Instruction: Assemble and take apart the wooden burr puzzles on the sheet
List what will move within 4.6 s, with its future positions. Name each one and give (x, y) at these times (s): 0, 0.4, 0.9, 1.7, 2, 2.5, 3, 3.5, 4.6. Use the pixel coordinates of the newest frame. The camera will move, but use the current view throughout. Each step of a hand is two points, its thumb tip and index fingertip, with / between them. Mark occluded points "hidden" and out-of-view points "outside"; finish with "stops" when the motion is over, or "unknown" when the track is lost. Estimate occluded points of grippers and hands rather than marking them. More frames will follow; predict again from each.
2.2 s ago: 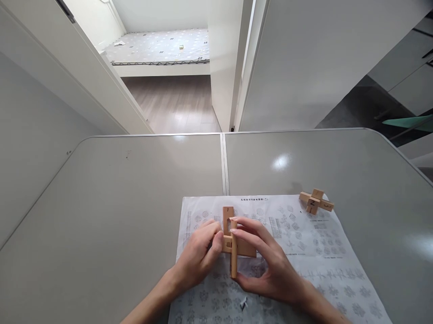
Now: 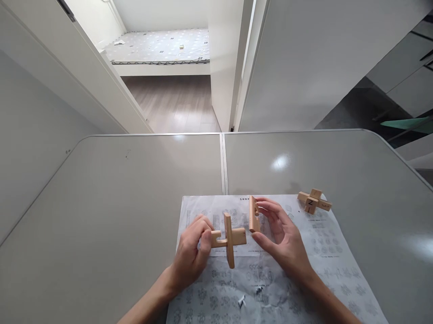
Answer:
wooden burr puzzle of two crossed pieces: (229, 238) (239, 255) (239, 259) (233, 254) (234, 250) (235, 251) (271, 214) (290, 200) (294, 197)
flat slotted wooden puzzle piece: (254, 214) (250, 236) (248, 242) (239, 250) (236, 258) (233, 259) (267, 219) (286, 202) (289, 200)
left hand: (207, 229)/(207, 247) (223, 245)/(219, 263) (223, 247)/(221, 264) (217, 240)/(215, 259) (211, 239)/(212, 259) (217, 241)/(218, 257) (212, 230)/(219, 237) (217, 231)/(221, 240) (221, 233)/(222, 243)
right hand: (251, 230)/(256, 207) (259, 265)/(246, 218) (256, 269)/(241, 223) (247, 282)/(235, 243) (238, 294)/(231, 247) (236, 292)/(230, 240) (260, 233)/(275, 208) (273, 211)/(300, 195) (283, 207)/(297, 194)

